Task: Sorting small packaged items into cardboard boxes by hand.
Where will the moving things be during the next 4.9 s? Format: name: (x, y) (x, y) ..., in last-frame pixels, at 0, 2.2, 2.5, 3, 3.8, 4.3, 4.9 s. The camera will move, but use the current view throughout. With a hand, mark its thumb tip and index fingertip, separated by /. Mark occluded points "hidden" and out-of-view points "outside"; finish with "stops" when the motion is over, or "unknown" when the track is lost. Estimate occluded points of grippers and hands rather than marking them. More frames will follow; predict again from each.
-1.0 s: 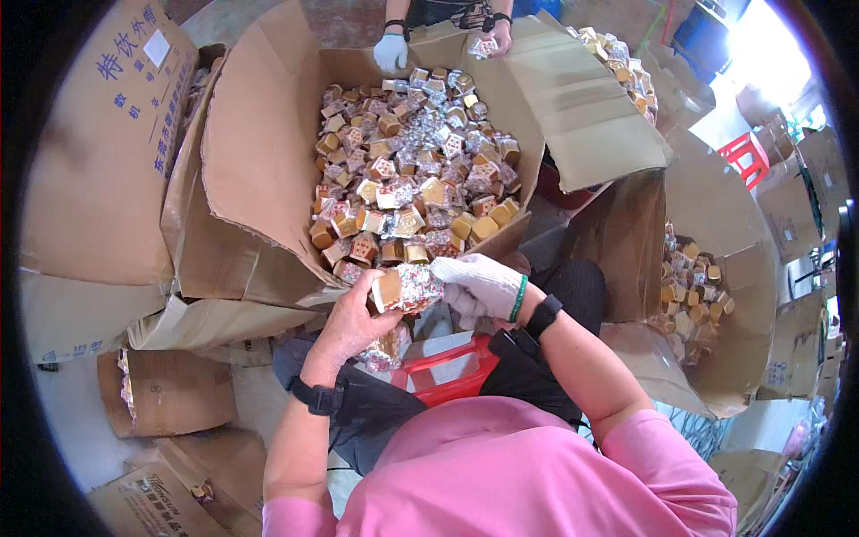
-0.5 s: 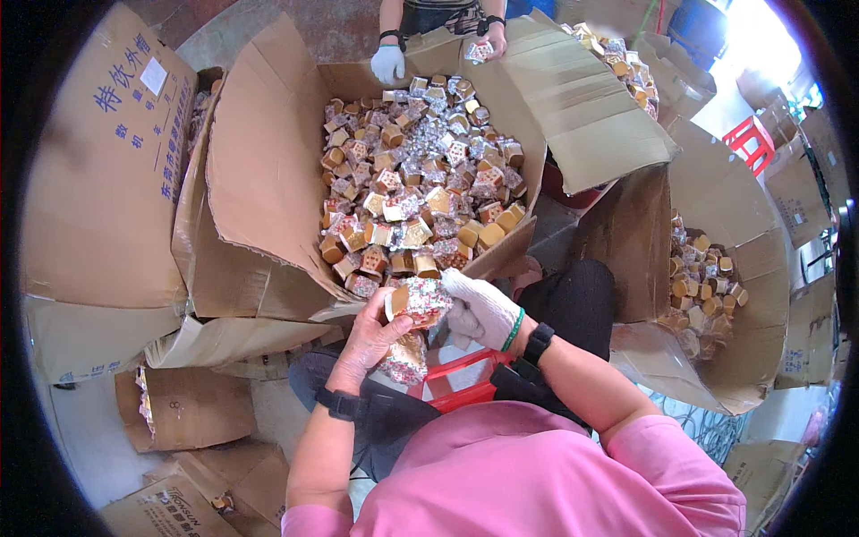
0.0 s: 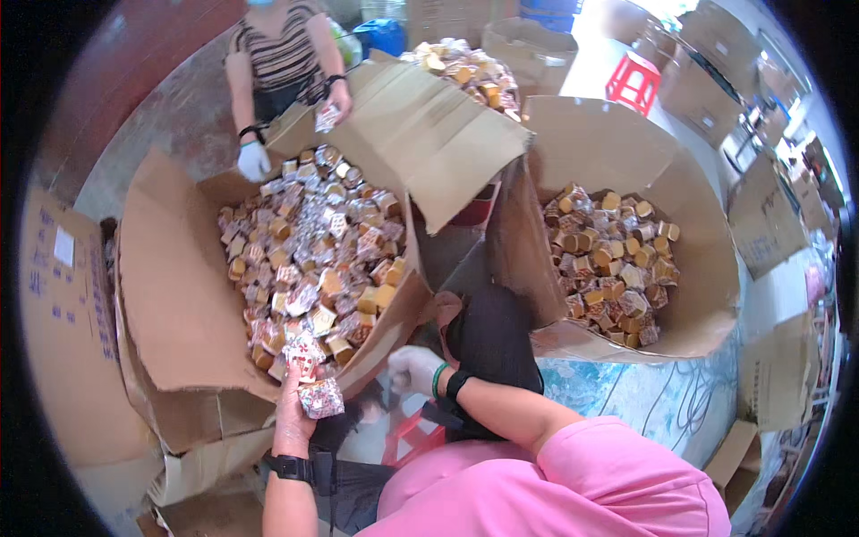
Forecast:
wrapped gingerbread house ornament: hidden hidden hidden (309, 355) (352, 383) (355, 388) (322, 374)
left hand: (290, 359)/(308, 354) (307, 338)/(292, 320) (303, 340)/(302, 330) (299, 365)/(297, 351) (329, 362)/(341, 368) (332, 368)/(354, 374) (301, 366)/(313, 361)
right hand: (393, 366)/(402, 366) (416, 389)/(414, 386) (409, 387)/(407, 385) (405, 373)/(398, 369) (364, 384)/(370, 390) (356, 380)/(369, 399) (401, 348)/(397, 345)

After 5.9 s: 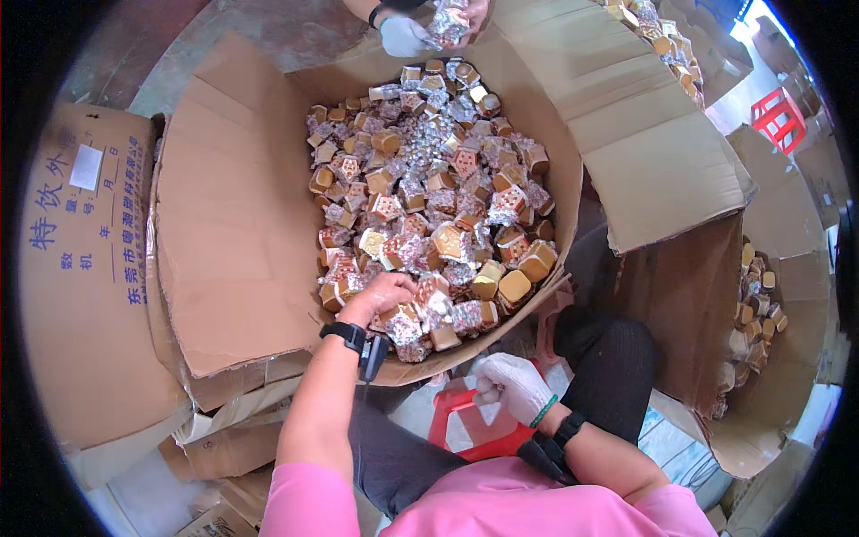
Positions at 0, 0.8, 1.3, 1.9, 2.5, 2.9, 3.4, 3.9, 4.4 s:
wrapped gingerbread house ornament: (403, 326) (427, 344) (430, 355) (406, 361) (415, 406) (413, 421) (424, 425) (441, 403) (699, 442)
wrapped gingerbread house ornament: (432, 295) (465, 306) (482, 314) (444, 327) (445, 362) (447, 372) (453, 379) (456, 348) (746, 352)
left hand: (416, 302)/(419, 288) (452, 315)/(457, 304) (476, 329)/(474, 295) (439, 339)/(437, 309) (427, 370)/(432, 341) (441, 391)/(434, 354) (444, 391)/(443, 359) (428, 350)/(454, 348) (728, 367)/(725, 358)
right hand: (488, 365)/(484, 374) (483, 368)/(478, 371) (478, 370)/(479, 377) (473, 372)/(472, 374) (474, 360)/(470, 379) (479, 374)/(480, 387) (487, 367)/(496, 391) (512, 330)/(513, 349) (496, 350)/(484, 353)

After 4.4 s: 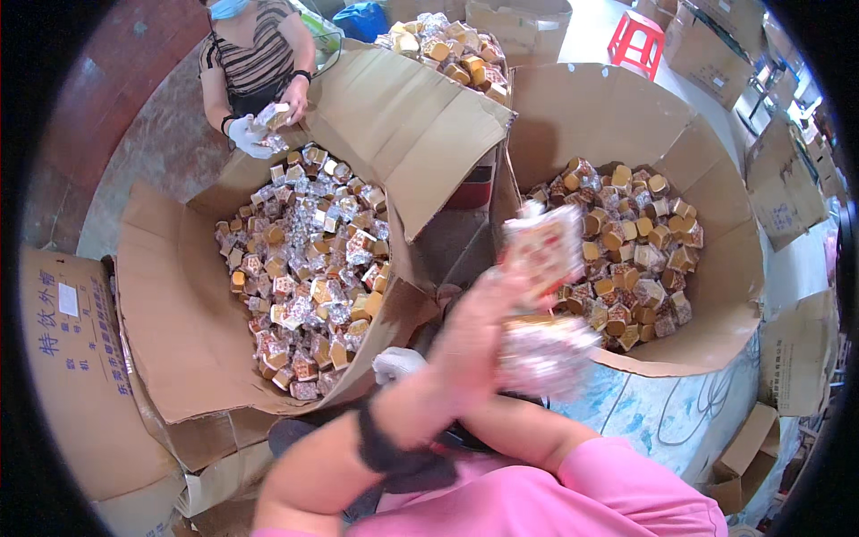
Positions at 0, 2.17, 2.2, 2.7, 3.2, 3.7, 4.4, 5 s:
wrapped gingerbread house ornament: hidden hidden hidden (335, 365) (337, 376) (319, 383) (313, 394) (336, 409)
left hand: (512, 272)/(537, 269) (350, 372)/(349, 378) (352, 372)/(351, 377) (331, 359)/(326, 358) (332, 378)/(314, 362) (334, 390)/(313, 374) (288, 396)/(306, 384) (305, 409)/(324, 397)
right hand: (379, 355)/(374, 362) (387, 367)/(394, 373) (387, 367)/(393, 373) (383, 375)/(383, 383) (359, 371)/(368, 386) (329, 367)/(341, 381) (335, 311)/(345, 291) (354, 346)/(356, 331)

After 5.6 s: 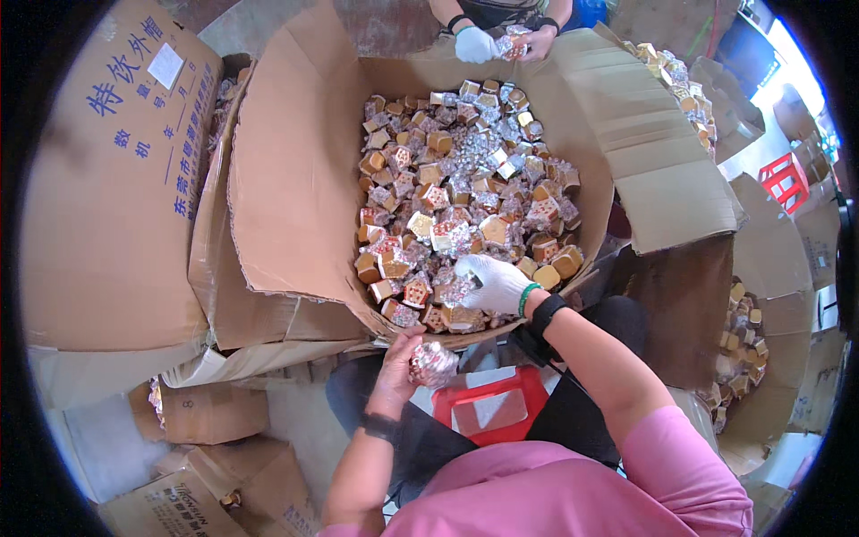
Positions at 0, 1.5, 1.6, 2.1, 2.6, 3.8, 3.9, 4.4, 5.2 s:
wrapped gingerbread house ornament: (434, 364) (454, 387) (449, 373) (456, 342) (499, 376) hidden hidden hidden hidden
wrapped gingerbread house ornament: (460, 289) (448, 330) (439, 319) (437, 298) (457, 331) hidden hidden hidden hidden
left hand: (414, 336)/(419, 326) (431, 341)/(447, 327) (422, 330)/(444, 321) (430, 302)/(433, 293) (458, 330)/(451, 315) (394, 310)/(401, 309) (402, 310)/(409, 309) (416, 308)/(424, 307) (448, 275)/(458, 278)
right hand: (464, 300)/(463, 273) (502, 296)/(506, 324) (503, 292)/(501, 307) (511, 313)/(501, 301) (481, 336)/(478, 302) (554, 244)/(558, 217) (505, 275)/(509, 250) (500, 296)/(489, 265) (476, 314)/(472, 299)

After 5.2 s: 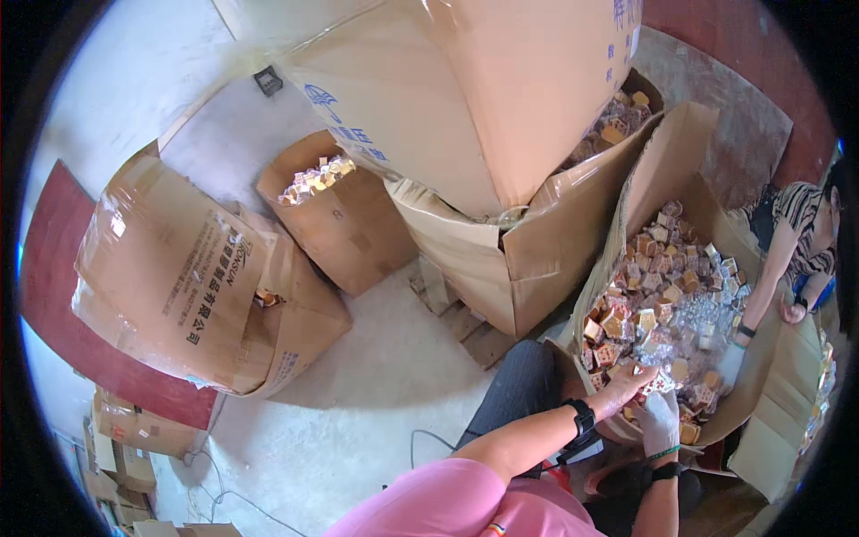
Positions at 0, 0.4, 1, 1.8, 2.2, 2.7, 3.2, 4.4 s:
wrapped gingerbread house ornament: (655, 383) (663, 369) (652, 369) (652, 366) (636, 360) (633, 358) (634, 371) (642, 402)
left hand: (655, 367)/(650, 375) (663, 377)/(653, 356) (653, 378)/(644, 353) (656, 383)/(650, 356) (626, 328)/(626, 345) (627, 323)/(627, 335) (626, 335)/(627, 349) (638, 367)/(631, 376)
right hand: (643, 405)/(649, 395) (685, 387)/(683, 382) (704, 373)/(698, 371) (678, 372)/(667, 376) (654, 361)/(652, 369) (643, 362)/(639, 377) (657, 369)/(646, 394) (654, 403)/(643, 410)

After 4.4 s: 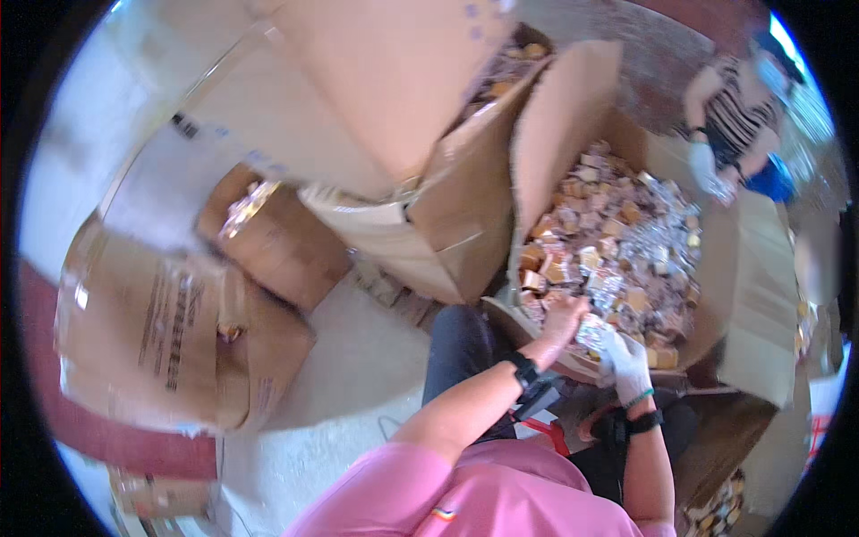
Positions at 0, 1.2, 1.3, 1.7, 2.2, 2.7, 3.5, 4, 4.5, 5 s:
wrapped gingerbread house ornament: (595, 336) (551, 322) (549, 323) (532, 341) (531, 343) (544, 345) (543, 349) (568, 365) (562, 362) (543, 376)
wrapped gingerbread house ornament: hidden hidden hidden hidden hidden (602, 350) (618, 325) (608, 346) (596, 324) (597, 339)
left hand: (579, 303)/(576, 313) (538, 297)/(547, 304) (536, 297)/(546, 305) (525, 310)/(533, 322) (526, 311)/(535, 324) (539, 317)/(545, 322) (546, 325)/(553, 321) (608, 336)/(605, 329) (583, 319)/(592, 332) (579, 358)/(583, 317)
right hand: (605, 334)/(597, 343) (643, 340)/(642, 336) (638, 339)/(638, 340) (618, 341)/(632, 345) (614, 347)/(626, 345) (617, 354)/(623, 350) (627, 319)/(628, 323) (608, 320)/(608, 328) (609, 350)/(618, 341) (621, 343)/(615, 358)

